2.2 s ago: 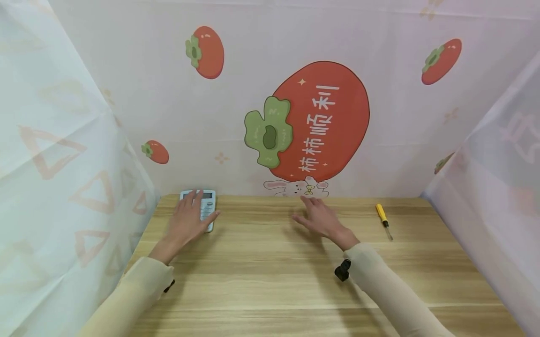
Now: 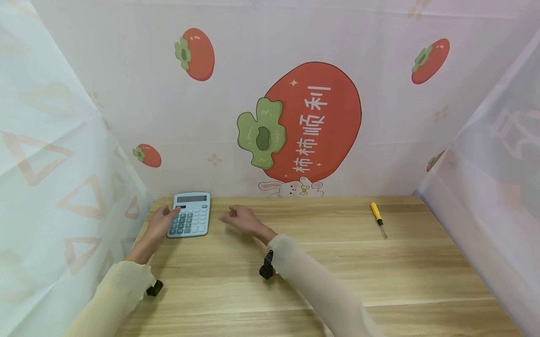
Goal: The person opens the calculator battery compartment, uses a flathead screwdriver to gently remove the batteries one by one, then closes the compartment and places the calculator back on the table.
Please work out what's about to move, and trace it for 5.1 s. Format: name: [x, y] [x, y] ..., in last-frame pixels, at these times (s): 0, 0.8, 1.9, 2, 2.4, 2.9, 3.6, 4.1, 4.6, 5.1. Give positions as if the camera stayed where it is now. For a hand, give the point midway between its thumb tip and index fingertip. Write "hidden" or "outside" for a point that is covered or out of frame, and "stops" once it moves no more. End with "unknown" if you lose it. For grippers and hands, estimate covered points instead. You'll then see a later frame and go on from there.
light blue calculator: [189, 214] [190, 214] [191, 216] [191, 215] [191, 216] [197, 215] [209, 215] [225, 214] [240, 216] [257, 220]
left hand: [165, 206] [167, 209] [169, 214] [167, 215] [168, 216] [175, 217] [187, 217] [203, 217] [220, 218] [237, 221]
right hand: [220, 212] [204, 214] [198, 220] [198, 220] [201, 217] [207, 216] [220, 216] [235, 217] [252, 220] [268, 223]

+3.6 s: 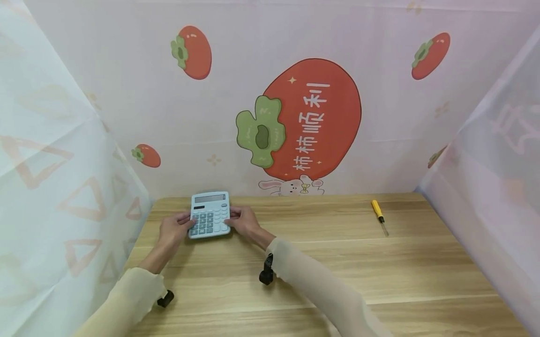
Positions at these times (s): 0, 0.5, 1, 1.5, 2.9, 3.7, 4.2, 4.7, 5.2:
light blue calculator: [209, 214] [225, 213] [240, 216] [258, 219] [277, 226] stops
left hand: [187, 217] [203, 217] [220, 218] [237, 221] [257, 229] [257, 231] [257, 231] [256, 234] [258, 238]
right hand: [220, 216] [236, 216] [252, 219] [268, 222] [288, 229] [288, 231] [288, 231] [291, 229] [293, 222]

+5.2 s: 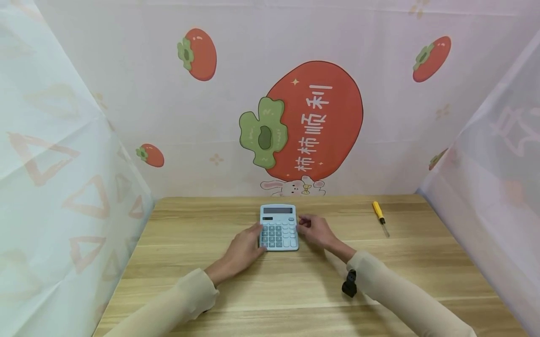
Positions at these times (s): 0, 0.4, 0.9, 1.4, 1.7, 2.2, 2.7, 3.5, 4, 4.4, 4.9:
light blue calculator: [278, 227] [278, 227] [278, 227] [279, 226] [279, 227] [278, 227] [278, 226] [278, 219] [279, 215] [276, 213] [270, 212]
left hand: [260, 238] [262, 241] [263, 242] [263, 242] [263, 242] [263, 242] [262, 240] [258, 230] [259, 227] stops
right hand: [294, 222] [294, 214] [290, 207] [284, 208] [284, 208] [284, 209] [285, 207] [285, 202] [285, 198] [284, 192] [281, 193]

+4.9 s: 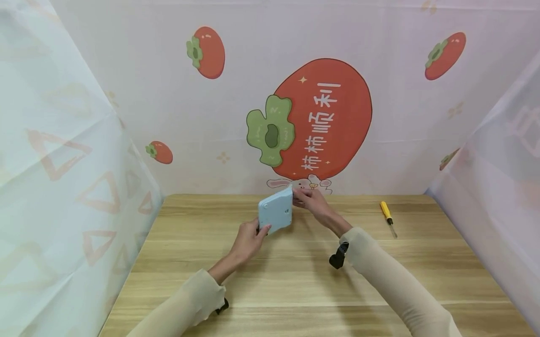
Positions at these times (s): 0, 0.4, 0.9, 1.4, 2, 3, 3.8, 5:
light blue calculator: [276, 211] [276, 211] [276, 213] [278, 216] [280, 221] [286, 227] stops
light blue battery cover: hidden [288, 201] [289, 203] [291, 205] [291, 209] [291, 214] [286, 217] [284, 216]
left hand: [266, 222] [266, 222] [267, 226] [268, 227] [267, 231] [271, 240] [268, 246] [266, 244]
right hand: [287, 192] [287, 196] [288, 198] [287, 198] [285, 200] [280, 208] [274, 210] [273, 210]

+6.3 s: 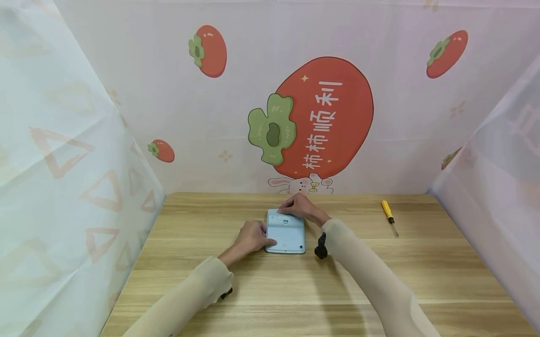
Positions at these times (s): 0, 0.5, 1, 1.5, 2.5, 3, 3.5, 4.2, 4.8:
left hand: [268, 241] [267, 242] [267, 242] [267, 240] [274, 227] stops
right hand: [275, 212] [275, 213] [275, 213] [276, 212] [281, 215] [281, 221] stops

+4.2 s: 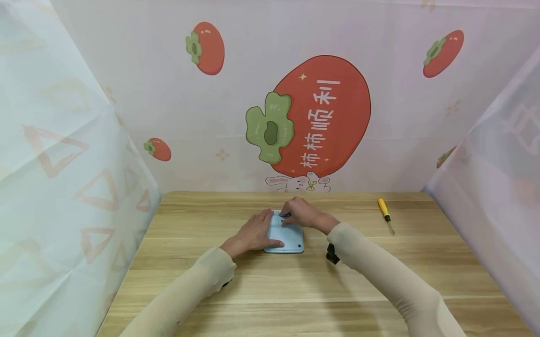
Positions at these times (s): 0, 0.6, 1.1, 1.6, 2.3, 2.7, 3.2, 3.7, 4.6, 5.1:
light blue battery cover: [282, 216] [281, 217] [281, 217] [282, 216] [280, 213] [282, 213] [281, 213] [283, 212] [293, 203] [303, 200]
right hand: [276, 222] [276, 222] [277, 223] [278, 223] [278, 222] [279, 222] [278, 221] [279, 217] [288, 202] [298, 197]

